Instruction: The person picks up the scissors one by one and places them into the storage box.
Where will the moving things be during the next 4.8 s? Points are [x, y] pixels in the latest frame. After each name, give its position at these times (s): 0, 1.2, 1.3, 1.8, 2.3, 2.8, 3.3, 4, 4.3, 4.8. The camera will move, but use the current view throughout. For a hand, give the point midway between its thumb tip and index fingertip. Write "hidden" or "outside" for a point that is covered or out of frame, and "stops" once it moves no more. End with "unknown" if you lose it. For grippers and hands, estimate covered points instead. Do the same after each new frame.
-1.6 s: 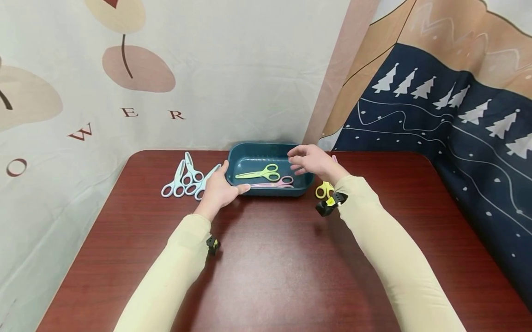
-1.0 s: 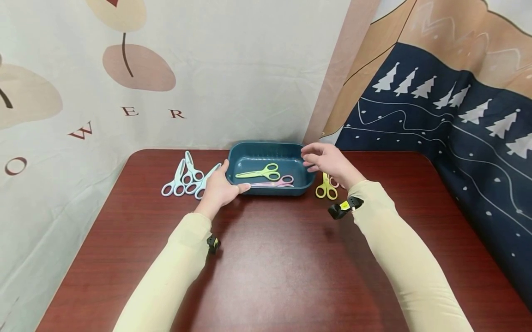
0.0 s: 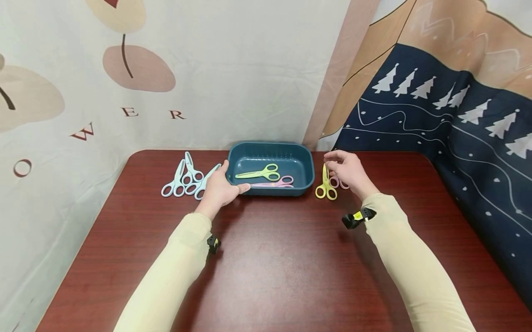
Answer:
right hand: [320, 161] [330, 170] [331, 170] [331, 175] [331, 178] [331, 179] [332, 178] [334, 176] [337, 175] [339, 173]

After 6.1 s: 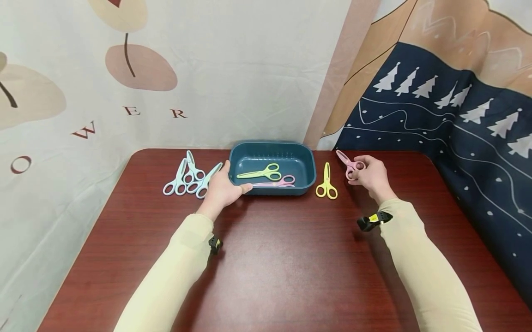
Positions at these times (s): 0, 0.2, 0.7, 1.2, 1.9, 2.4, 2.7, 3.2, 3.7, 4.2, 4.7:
pink scissors: [348, 163] [349, 162] [350, 160] [343, 157] [334, 155] [329, 155] [324, 154] [318, 154] [311, 155] [304, 157] [297, 158]
right hand: [346, 167] [346, 165] [347, 163] [341, 161] [333, 158] [328, 158] [324, 157] [318, 158] [312, 158] [306, 158] [299, 158]

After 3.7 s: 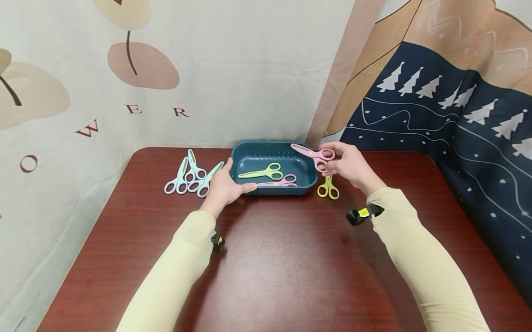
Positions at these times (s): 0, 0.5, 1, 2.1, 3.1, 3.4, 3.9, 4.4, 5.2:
pink scissors: [313, 155] [306, 157] [299, 158] [285, 162] [279, 172] [276, 174] [272, 176] stops
right hand: [314, 157] [308, 157] [301, 158] [288, 159] [281, 166] stops

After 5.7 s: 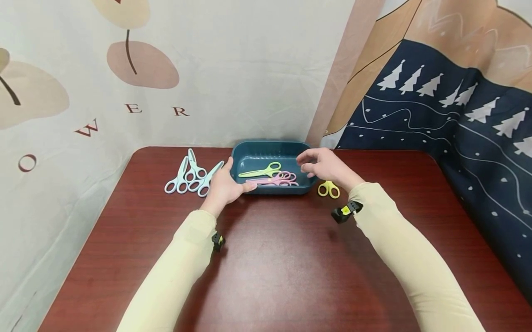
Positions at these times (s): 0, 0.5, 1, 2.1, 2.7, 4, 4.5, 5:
right hand: [292, 165] [305, 164] [314, 166] [321, 177] [321, 183] [321, 191] [324, 188] [329, 182]

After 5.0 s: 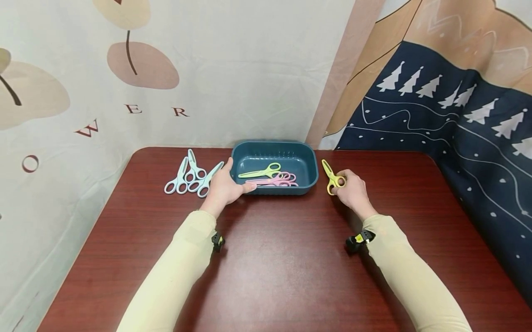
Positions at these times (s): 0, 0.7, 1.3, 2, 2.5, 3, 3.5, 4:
yellow scissors: [332, 177] [339, 172] [340, 167] [340, 161] [337, 159] [331, 156] [324, 153] [316, 152]
right hand: [329, 182] [337, 174] [340, 170] [340, 164] [338, 161] [332, 158] [324, 156] [317, 154]

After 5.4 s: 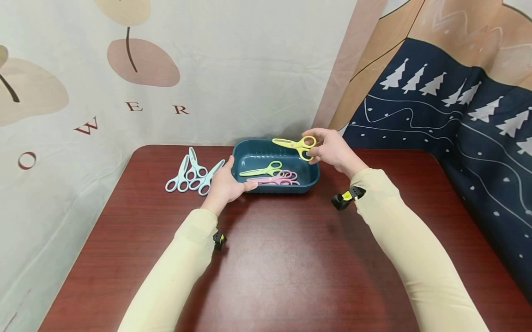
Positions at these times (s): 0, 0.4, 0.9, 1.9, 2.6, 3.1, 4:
yellow scissors: [296, 145] [289, 146] [283, 148] [274, 156] [266, 161] stops
right hand: [298, 145] [291, 145] [285, 145] [275, 151] [270, 158] [273, 156] [290, 150]

